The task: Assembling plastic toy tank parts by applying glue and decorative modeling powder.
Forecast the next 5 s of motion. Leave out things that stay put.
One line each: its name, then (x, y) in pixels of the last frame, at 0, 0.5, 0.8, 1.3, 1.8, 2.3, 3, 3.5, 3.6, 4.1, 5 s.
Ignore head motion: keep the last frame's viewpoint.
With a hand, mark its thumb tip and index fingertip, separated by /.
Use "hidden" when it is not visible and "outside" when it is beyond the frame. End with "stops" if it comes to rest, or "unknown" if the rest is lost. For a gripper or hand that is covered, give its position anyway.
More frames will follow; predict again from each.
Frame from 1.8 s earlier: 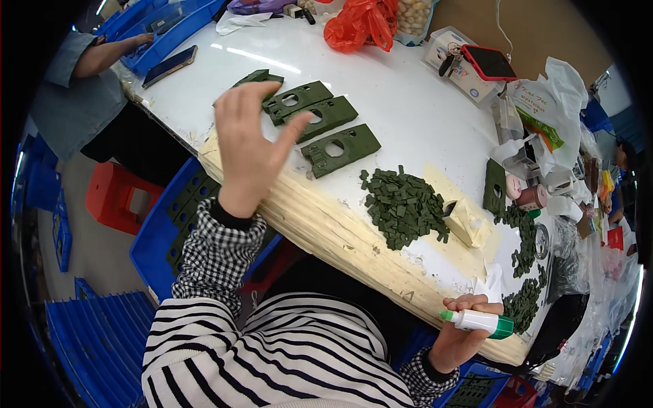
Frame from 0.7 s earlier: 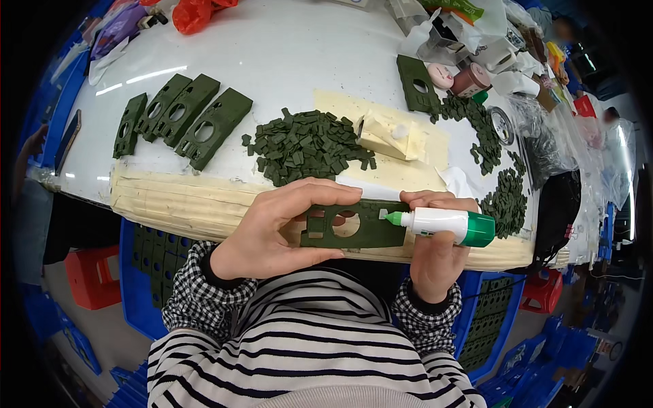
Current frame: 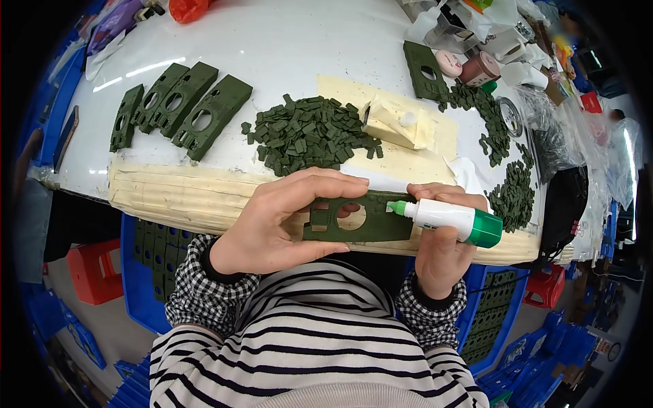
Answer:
white and green glue bottle: (449, 219) (449, 219) (449, 219) (448, 223) (447, 223) (463, 229) (438, 232) (436, 232) (436, 232) (436, 233) (431, 236)
green plastic tank hull: (358, 216) (359, 217) (359, 217) (358, 217) (358, 215) (358, 212) (361, 256) (360, 257) (360, 257) (360, 257) hidden

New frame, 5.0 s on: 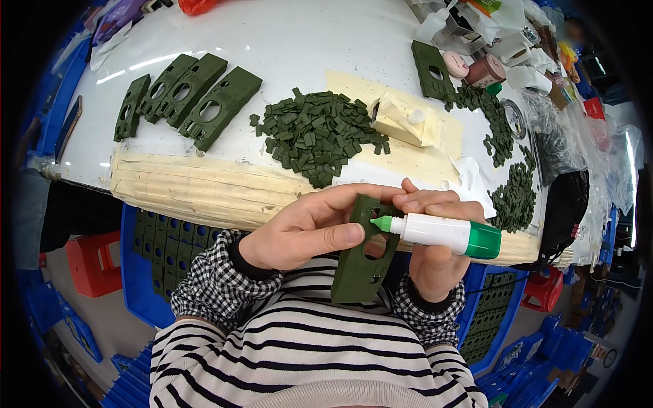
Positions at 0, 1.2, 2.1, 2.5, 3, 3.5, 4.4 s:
white and green glue bottle: (439, 232) (464, 227) (464, 228) (461, 230) (460, 230) (481, 220) (491, 221)
green plastic tank hull: hidden (363, 251) (362, 251) (362, 250) (362, 251) (365, 252) (114, 117)
right hand: (445, 265)/(432, 205) (479, 251)/(455, 203) (476, 249)/(457, 202) (469, 251)/(456, 204) (468, 252)/(455, 205) (511, 235)/(474, 203) (509, 231)/(485, 208)

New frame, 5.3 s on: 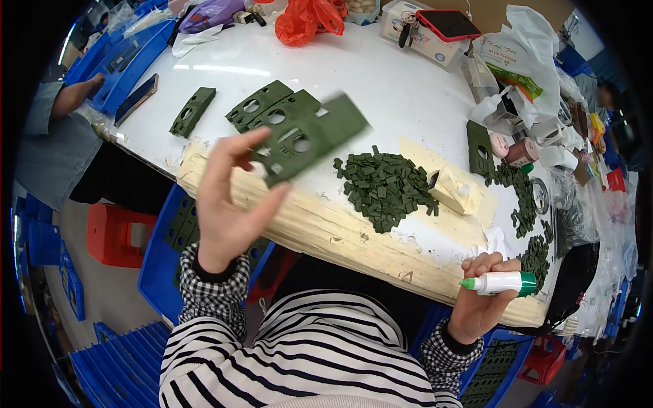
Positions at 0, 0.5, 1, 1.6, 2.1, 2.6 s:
white and green glue bottle: (500, 284) (484, 272) (482, 271) (482, 272) (484, 273) hidden
green plastic tank hull: (308, 139) (422, 257) stops
left hand: (279, 184)/(266, 132) (380, 271)/(410, 229) (382, 268)/(407, 224) (382, 268)/(407, 224) (385, 270)/(405, 223) (386, 272)/(406, 223)
right hand: (518, 294)/(497, 270) (488, 281)/(483, 254) stops

